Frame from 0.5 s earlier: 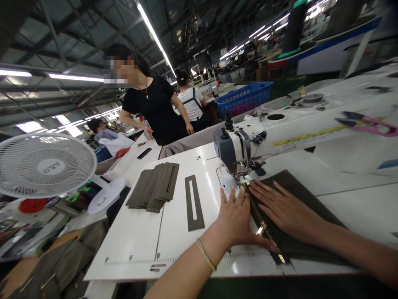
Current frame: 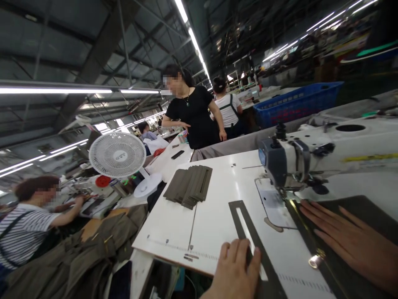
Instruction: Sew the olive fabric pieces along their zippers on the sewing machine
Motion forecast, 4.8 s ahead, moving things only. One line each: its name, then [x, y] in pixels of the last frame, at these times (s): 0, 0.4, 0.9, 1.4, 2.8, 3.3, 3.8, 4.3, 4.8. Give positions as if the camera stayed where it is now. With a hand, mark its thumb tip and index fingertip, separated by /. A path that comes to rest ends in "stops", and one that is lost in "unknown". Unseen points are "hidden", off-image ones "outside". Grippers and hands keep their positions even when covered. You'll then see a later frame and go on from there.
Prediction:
olive fabric panel with zipper: [351, 245] [366, 257] [373, 268] [371, 262] [375, 250] [367, 260] [364, 254] [356, 233] [358, 227]
olive slotted fabric strip: [254, 245] [258, 260] [267, 260] [313, 265] [300, 251] [309, 258] [310, 253] [316, 244] [316, 241]
left hand: [259, 280]/[258, 247] [249, 283]/[260, 258] [258, 232]/[268, 222] [292, 231]/[298, 226] [286, 224]/[296, 219] [291, 226]/[300, 223] [290, 230]/[297, 221] [291, 213]/[295, 205] [291, 214]/[296, 206]
right hand: [319, 234]/[296, 215] [320, 235]/[300, 210] [318, 243]/[298, 216] [324, 243]/[300, 213] [299, 230]/[292, 208] [317, 242]/[295, 215] [321, 245]/[295, 218] [318, 222]/[296, 199] [320, 222]/[294, 197]

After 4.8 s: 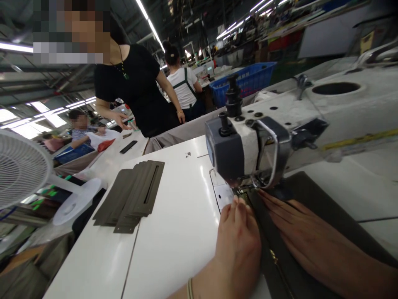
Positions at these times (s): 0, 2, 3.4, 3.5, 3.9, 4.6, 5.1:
olive fabric panel with zipper: [314, 233] [317, 236] [290, 199] [293, 197] [292, 194] [289, 199] [293, 199]
olive slotted fabric strip: [272, 252] [263, 231] [250, 205] [251, 202] [248, 203] [255, 207] [253, 207]
left hand: [246, 220]/[250, 207] [252, 234]/[254, 220] [236, 206]/[240, 204] [234, 208]/[239, 203] [240, 213]/[249, 208] [245, 223]/[249, 215] [241, 226]/[250, 209]
right hand: [275, 228]/[249, 203] [292, 288]/[259, 269] [271, 228]/[250, 230] [270, 226]/[250, 230] [254, 207]/[244, 206] [251, 186]/[257, 196] [259, 198]/[252, 199]

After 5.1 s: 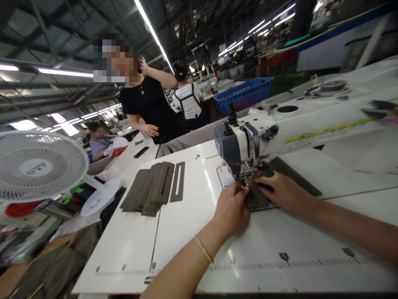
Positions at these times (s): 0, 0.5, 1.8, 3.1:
olive fabric panel with zipper: [281, 183] [284, 181] [279, 179] [272, 172]
olive slotted fabric strip: [252, 191] [253, 192] [251, 187] [246, 181]
left hand: [243, 205]/[250, 192] [247, 202]/[254, 198] [248, 199]/[249, 196] [241, 190]/[241, 191]
right hand: [256, 185]/[252, 187] [263, 202]/[249, 200] [271, 201]/[258, 202] [259, 186]/[248, 188]

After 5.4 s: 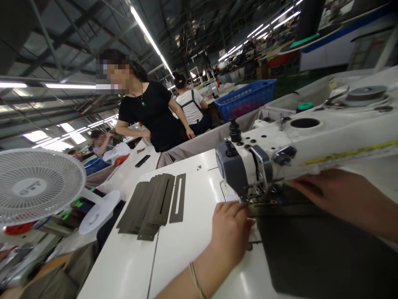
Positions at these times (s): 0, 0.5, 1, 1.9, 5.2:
olive fabric panel with zipper: [317, 245] [318, 245] [318, 233] [309, 236] [326, 263]
olive slotted fabric strip: [292, 201] [308, 195] [307, 192] [302, 187] [283, 259]
left hand: [252, 217]/[253, 212] [245, 208]/[250, 210] [248, 212]/[252, 213] [248, 206]/[249, 213] [265, 244]/[274, 234]

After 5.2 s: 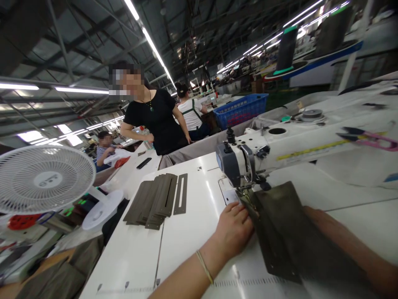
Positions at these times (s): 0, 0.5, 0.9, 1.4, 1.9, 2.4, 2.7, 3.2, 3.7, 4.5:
olive fabric panel with zipper: [298, 237] [297, 235] [299, 234] [296, 235] [290, 228] [299, 229] [299, 230] [289, 220] [297, 219] [291, 211]
olive slotted fabric strip: [269, 237] [265, 237] [265, 237] [266, 236] [266, 237] [271, 242] [272, 243] [268, 235] [263, 230] [258, 220]
left hand: [255, 224]/[261, 217] [253, 227]/[261, 223] [249, 222]/[254, 217] [249, 228]/[253, 220] [246, 224]/[246, 209] [248, 223]/[254, 207] [249, 223]/[254, 206] [248, 218]/[252, 206] [256, 230]/[258, 222] [252, 219]/[255, 212]
right hand: [300, 223]/[283, 218] [286, 187]/[275, 184] [292, 179]/[278, 183] [279, 181]/[284, 187] [256, 210]/[251, 208] [259, 208]/[247, 198] [260, 209]/[247, 198] [255, 206]/[254, 208] [284, 262]/[267, 239] [285, 247]/[261, 230]

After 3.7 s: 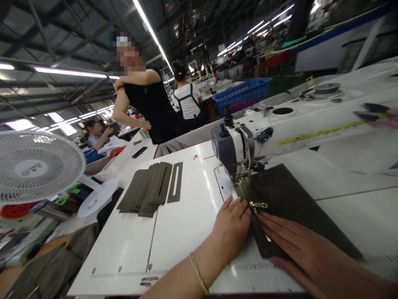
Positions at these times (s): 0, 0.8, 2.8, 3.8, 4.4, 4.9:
olive fabric panel with zipper: [292, 208] [287, 199] [274, 187] [275, 185] [268, 175] [273, 182]
olive slotted fabric strip: [256, 218] [252, 208] [252, 200] [245, 193] [244, 184] [245, 190]
left hand: [249, 218]/[252, 210] [246, 207]/[250, 200] [243, 196]/[244, 194] [242, 194]/[247, 194] [241, 199]/[240, 192] [241, 197]/[243, 199]
right hand: [276, 250]/[260, 227] [278, 234]/[255, 218] [249, 181]/[248, 184] [256, 203]/[242, 190] [253, 188]/[245, 193] [261, 199]/[245, 195]

